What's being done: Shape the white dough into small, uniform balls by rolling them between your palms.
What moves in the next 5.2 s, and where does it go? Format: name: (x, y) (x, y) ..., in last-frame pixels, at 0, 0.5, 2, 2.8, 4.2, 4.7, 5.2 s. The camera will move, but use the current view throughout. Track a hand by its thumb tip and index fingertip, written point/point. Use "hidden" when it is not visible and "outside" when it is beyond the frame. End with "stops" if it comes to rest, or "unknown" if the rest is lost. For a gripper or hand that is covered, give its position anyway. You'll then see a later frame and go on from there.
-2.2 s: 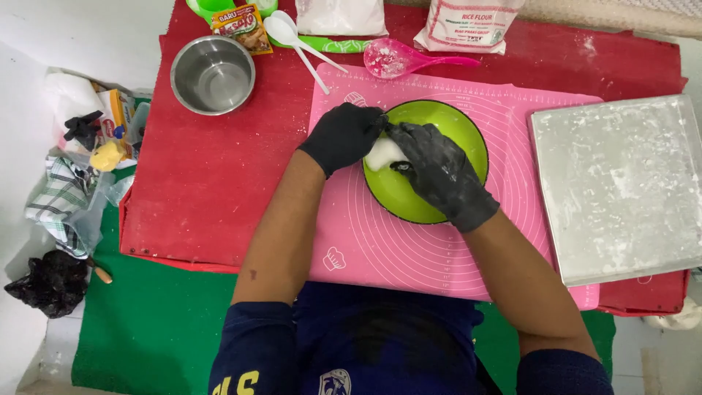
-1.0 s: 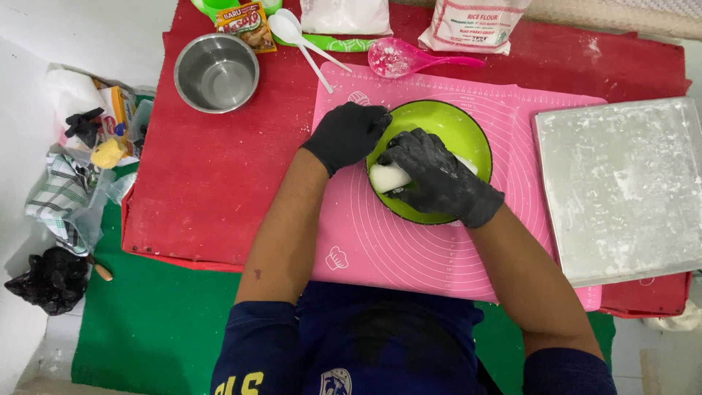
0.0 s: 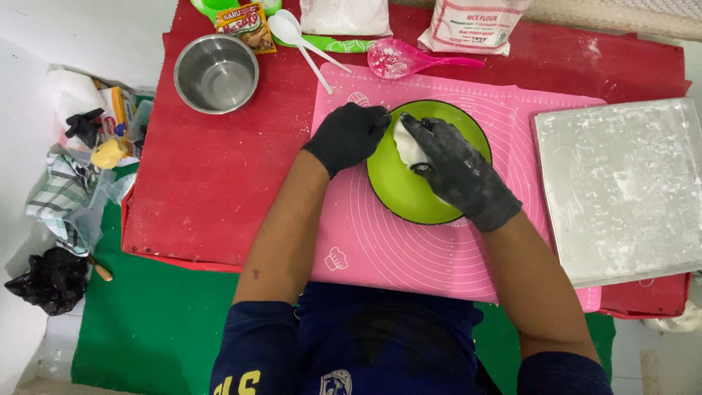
white dough lump: (411, 144) (415, 138) (404, 139) (402, 143) (398, 162) (404, 149) (400, 146)
right hand: (409, 167)/(406, 121) (427, 173)/(432, 120) (426, 158)/(423, 129) (393, 173)/(398, 124) (397, 177)/(398, 142) (413, 166)/(418, 132) (399, 182)/(402, 124)

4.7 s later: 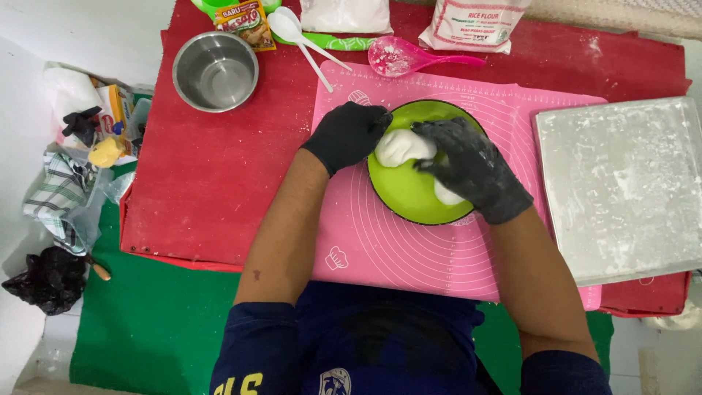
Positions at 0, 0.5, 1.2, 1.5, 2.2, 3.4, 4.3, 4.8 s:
green bowl with black rim: (430, 162) (435, 160) (433, 161) (433, 161) (433, 162) (434, 161) (434, 146) (433, 150)
white dough lump: (404, 147) (399, 143) (410, 132) (397, 151) (398, 181) (398, 174) (410, 138) (403, 141)
left hand: (386, 122)/(388, 114) (389, 126)/(390, 118) (387, 124)/(389, 116) (388, 127)/(389, 119) (387, 128)/(387, 125) (384, 124)/(387, 118) (380, 131)/(367, 136) (387, 120)/(373, 131)
right hand: (412, 163)/(417, 130) (398, 180)/(401, 122) (411, 146)/(415, 110) (387, 180)/(384, 149) (395, 205)/(388, 162) (391, 199)/(383, 160) (419, 145)/(409, 114) (402, 176)/(403, 124)

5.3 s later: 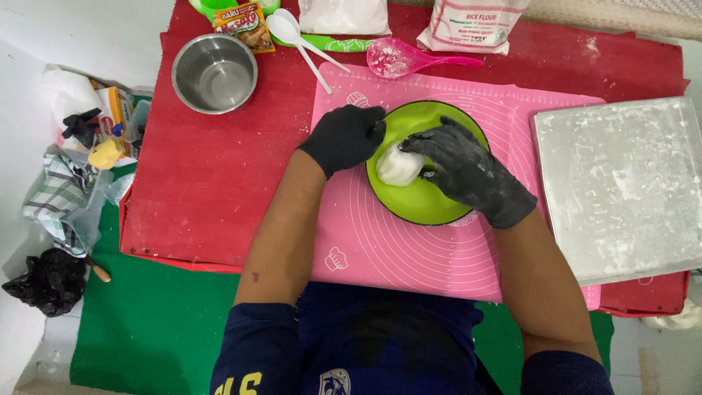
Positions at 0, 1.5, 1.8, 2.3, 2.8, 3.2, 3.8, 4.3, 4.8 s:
green bowl with black rim: (428, 162) (433, 155) (433, 161) (434, 145) (432, 147) (431, 151) (435, 153) (437, 147) (426, 167)
white dough lump: (400, 165) (402, 179) (407, 190) (442, 175) (433, 162) (419, 179) (425, 182) (458, 159) (431, 200)
left hand: (383, 121)/(380, 127) (385, 124)/(385, 112) (384, 129)/(386, 114) (384, 148)/(370, 141) (381, 128)/(374, 110) (381, 120)/(377, 105) (386, 128)/(383, 109) (383, 130)/(380, 110) (382, 124)/(381, 119)
right hand: (418, 172)/(410, 145) (405, 194)/(387, 168) (402, 214)/(389, 185) (432, 189)/(427, 160) (426, 196)/(440, 136) (410, 196)/(403, 167) (410, 203)/(407, 174) (443, 167)/(443, 132) (422, 214)/(425, 197)

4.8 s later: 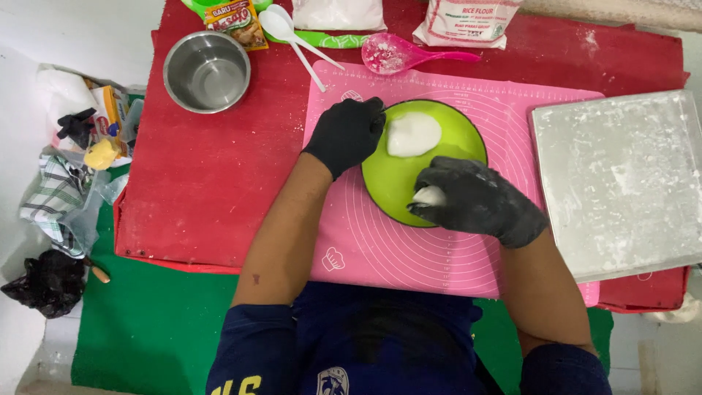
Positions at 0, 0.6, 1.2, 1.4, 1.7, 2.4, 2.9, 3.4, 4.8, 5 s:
green bowl with black rim: (424, 162) (432, 164) (428, 178) (429, 177) (427, 180) (427, 177) (423, 175) stops
white dough lump: (430, 196) (396, 188) (384, 184) (387, 196) (397, 210) (409, 208) (393, 189) (383, 183) (376, 189) (381, 205)
left hand: (381, 120)/(379, 114) (385, 129)/(412, 94) (399, 132)/(403, 124) (398, 131)/(403, 116) (400, 132)/(407, 118) (396, 127)/(394, 132) (394, 125)/(392, 126) (391, 122)/(391, 124) (392, 122)/(387, 128) (389, 126)/(386, 130)
right hand: (421, 210)/(425, 193) (417, 211)/(406, 166) (390, 208)/(379, 171) (396, 220)/(382, 188) (402, 228)/(390, 204) (414, 231)/(400, 195) (391, 203)/(385, 170) (390, 193)/(382, 167) (380, 217)/(369, 169) (390, 226)/(368, 189)

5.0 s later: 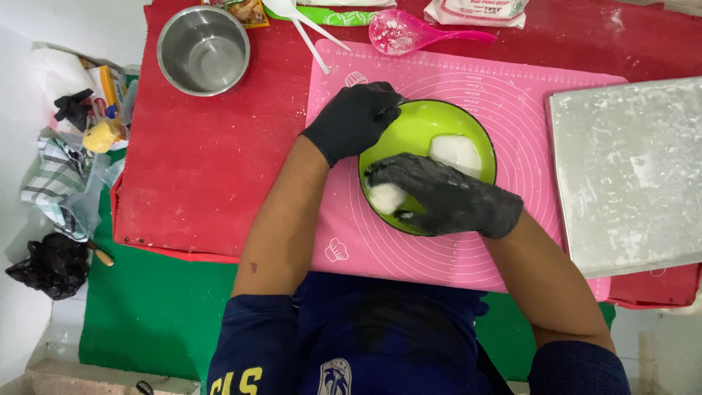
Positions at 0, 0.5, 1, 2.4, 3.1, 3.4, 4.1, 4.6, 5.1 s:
white dough lump: (387, 195) (388, 206) (406, 217) (390, 190) (396, 201) (405, 157) (404, 174) (401, 158) (400, 184)
right hand: (397, 218)/(374, 179) (395, 215)/(374, 189) (411, 231)/(389, 206) (398, 213)/(388, 190) (397, 216)/(373, 189) (395, 179)/(393, 136) (409, 200)/(395, 177) (409, 172)/(405, 144) (400, 202)/(389, 173)

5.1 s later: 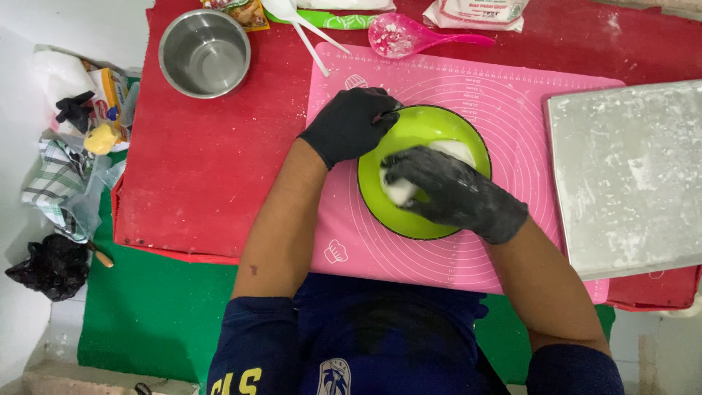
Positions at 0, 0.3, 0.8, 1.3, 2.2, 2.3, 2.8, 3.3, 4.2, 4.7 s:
white dough lump: (400, 187) (403, 158) (404, 199) (400, 165) (395, 191) (389, 191) (386, 201) (381, 167) (385, 180) (377, 175)
right hand: (400, 204)/(389, 176) (401, 168)/(402, 137) (407, 217)/(395, 184) (406, 187)/(397, 158) (414, 210)/(390, 178) (405, 215)/(391, 178) (395, 218)/(365, 188) (385, 186)/(376, 149) (400, 206)/(379, 175) (379, 212)/(373, 168)

